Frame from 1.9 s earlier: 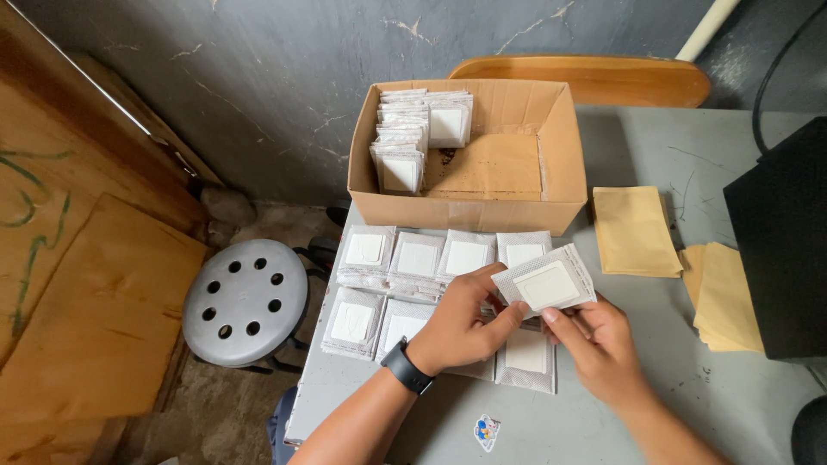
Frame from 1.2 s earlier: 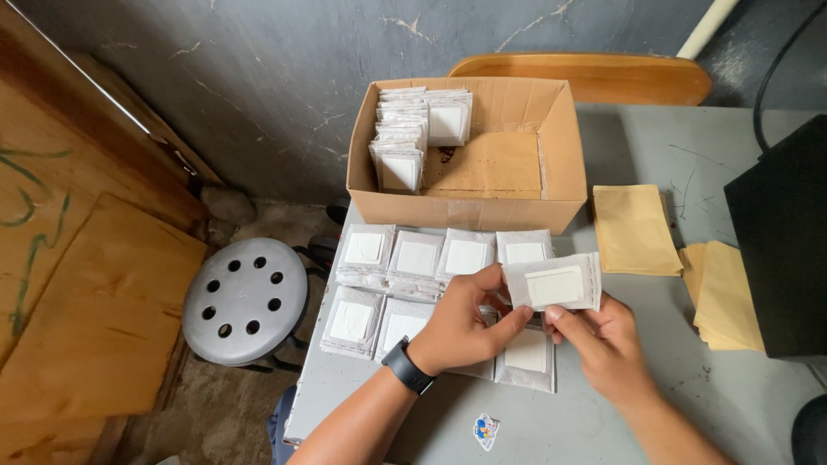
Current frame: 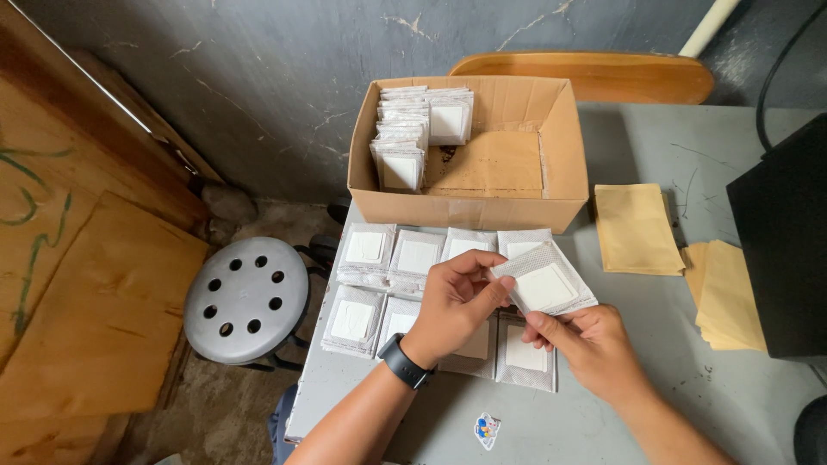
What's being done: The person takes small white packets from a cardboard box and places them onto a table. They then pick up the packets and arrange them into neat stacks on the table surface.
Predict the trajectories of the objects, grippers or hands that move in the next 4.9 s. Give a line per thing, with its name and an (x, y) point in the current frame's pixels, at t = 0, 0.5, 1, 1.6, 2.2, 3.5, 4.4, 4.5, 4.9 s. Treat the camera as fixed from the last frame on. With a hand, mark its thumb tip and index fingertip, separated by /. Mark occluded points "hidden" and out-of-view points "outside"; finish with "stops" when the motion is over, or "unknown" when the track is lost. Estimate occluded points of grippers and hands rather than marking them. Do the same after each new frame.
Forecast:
bunch of small white packets: (544, 283) (552, 286) (549, 288) (549, 283) (558, 281) (553, 286) (541, 296) (544, 300) (553, 298)
left hand: (509, 282)/(507, 268) (515, 291)/(513, 270) (517, 293)/(516, 278) (514, 289)/(514, 280) (522, 292)/(512, 296) (515, 291)/(513, 292) (510, 281)/(501, 292) stops
right hand: (532, 316)/(529, 339) (540, 317)/(530, 324) (545, 314)/(532, 314) (543, 312)/(538, 331) (553, 309)/(546, 322) (551, 313)/(543, 313) (544, 323)/(534, 306) (543, 322)/(540, 324) (548, 318)/(539, 311)

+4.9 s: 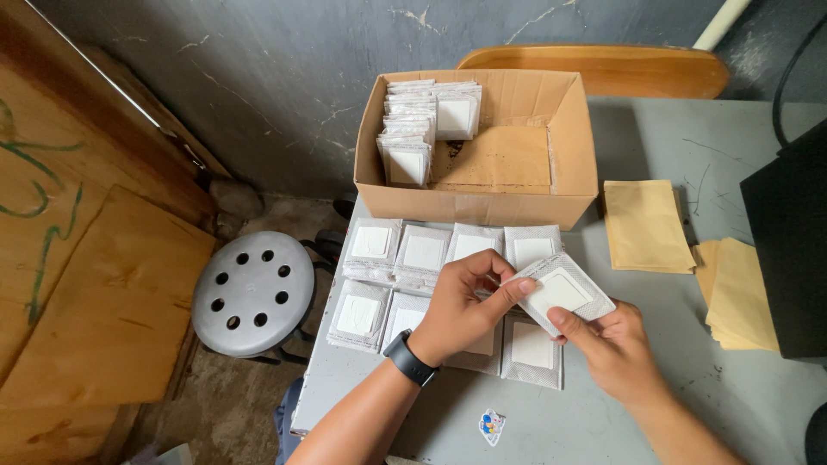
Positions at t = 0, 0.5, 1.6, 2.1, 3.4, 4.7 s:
bunch of small white packets: (561, 294) (559, 292) (560, 287) (558, 282) (520, 307) (491, 270)
left hand: (530, 281)/(512, 291) (541, 296)/(534, 294) (542, 311)/(528, 314) (545, 307)/(541, 311) (535, 291)/(530, 299) (489, 248)/(487, 253)
right hand: (555, 315)/(546, 308) (553, 315)/(544, 310) (571, 299)/(553, 291) (568, 299)/(560, 301) (528, 334)/(565, 343) (559, 319)/(566, 340)

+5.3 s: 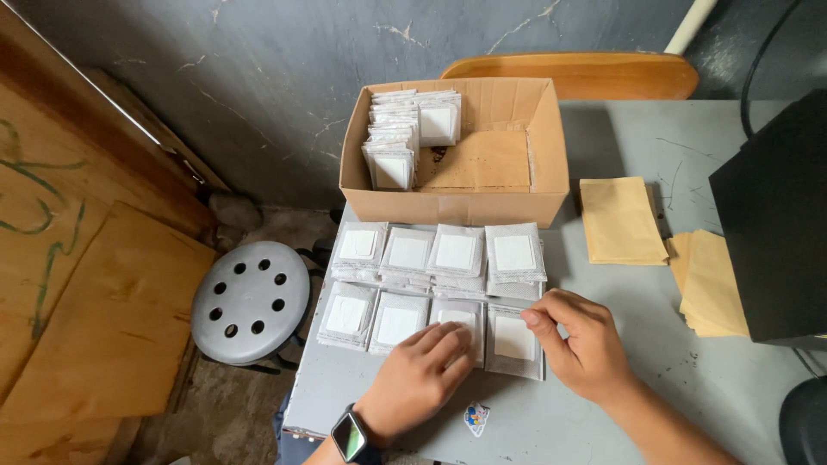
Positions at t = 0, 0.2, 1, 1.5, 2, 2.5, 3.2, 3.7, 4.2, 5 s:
bunch of small white packets: (390, 171) (390, 171) (390, 171) (395, 177) (394, 175) (484, 253) (510, 271) (500, 239) (506, 258) (504, 256)
left hand: (471, 358)/(469, 354) (463, 369)/(463, 366) (380, 178)/(386, 174) (406, 158)/(393, 163) (375, 154)/(385, 159) (472, 234)/(480, 236) (498, 279)/(499, 260) (489, 269)/(490, 241) (492, 279)/(493, 269) (495, 280)/(489, 276)
right hand: (530, 311)/(538, 330) (528, 313)/(537, 329) (522, 310)/(539, 324) (519, 310)/(536, 325) (518, 311)/(537, 327) (518, 308)/(530, 268) (524, 300)/(524, 297) (514, 266)/(514, 249) (511, 288)/(515, 273) (519, 285)/(513, 287)

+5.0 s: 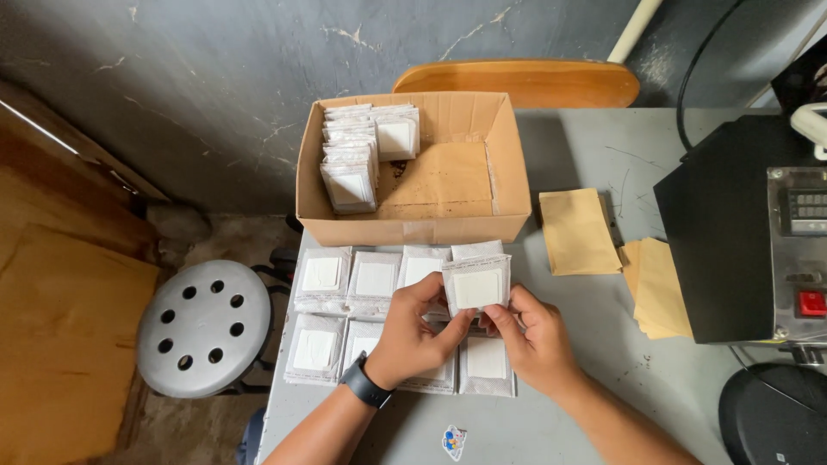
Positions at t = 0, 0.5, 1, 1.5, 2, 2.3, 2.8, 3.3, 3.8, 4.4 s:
bunch of small white packets: (477, 285) (486, 289) (489, 292) (487, 290) (482, 285) (485, 284) (488, 292) (489, 304) (486, 309) (491, 300)
right hand: (491, 309)/(485, 309) (494, 313)/(483, 301) (494, 313)/(484, 302) (489, 315)/(481, 300) (496, 308)/(492, 311) (499, 305)/(490, 309) (494, 316)/(493, 321) (489, 330)/(495, 334) (490, 327)/(482, 306) (498, 318)/(490, 296)

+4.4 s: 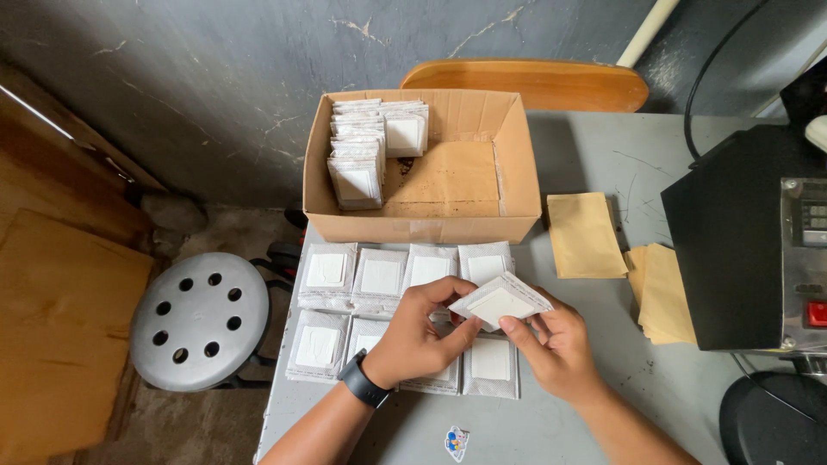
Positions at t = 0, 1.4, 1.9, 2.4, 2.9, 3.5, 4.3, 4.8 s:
bunch of small white packets: (500, 302) (500, 304) (498, 306) (494, 306) (489, 310) (498, 295) (474, 333) (475, 329)
left hand: (479, 318)/(481, 306) (462, 304)/(465, 290) (470, 305)/(468, 288) (473, 308)/(470, 280) (467, 300)/(463, 278) (473, 303)/(465, 300) (463, 300)/(460, 305) (469, 308)/(466, 314)
right hand: (507, 321)/(498, 298) (507, 319)/(500, 313) (503, 324)/(493, 311) (497, 328)/(509, 347) (490, 335)/(503, 357) (495, 322)/(495, 341) (486, 343)/(491, 351) (490, 334)/(491, 352)

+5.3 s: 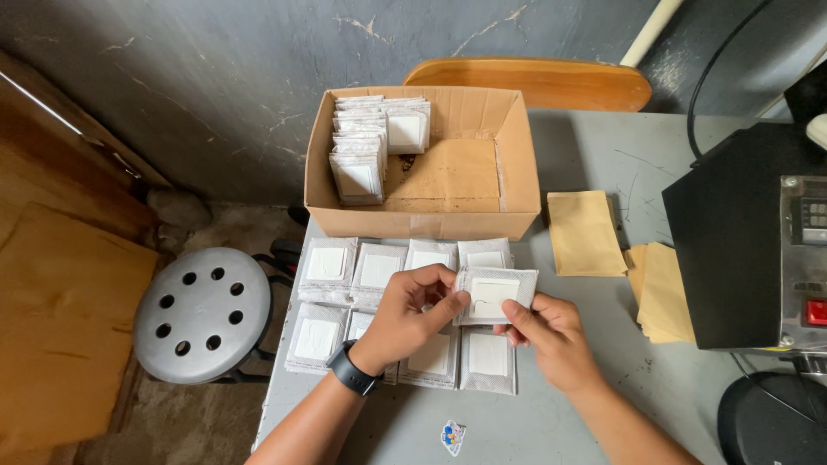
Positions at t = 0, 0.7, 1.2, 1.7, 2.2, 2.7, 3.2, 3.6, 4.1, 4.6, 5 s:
bunch of small white packets: (496, 296) (491, 298) (501, 292) (499, 295) (513, 295) (479, 311) (494, 311) (483, 304) (489, 299) (482, 314) (479, 313)
left hand: (468, 293)/(455, 303) (467, 292)/(461, 302) (478, 302)/(469, 308) (469, 295)/(465, 307) (477, 311)/(469, 312) (461, 288)/(448, 297) (474, 301)/(466, 301) (460, 289)/(452, 296) (459, 292)/(454, 295) (463, 290)/(443, 302) (466, 289)/(465, 292)
right hand: (509, 305)/(494, 308) (508, 307)/(505, 332) (501, 311)/(498, 305) (492, 326)/(493, 321) (504, 312)/(495, 308) (496, 322)/(485, 303) (501, 315)/(504, 338) (498, 320)/(500, 342) (502, 317)/(503, 336) (490, 333)/(485, 338) (483, 336)/(486, 353)

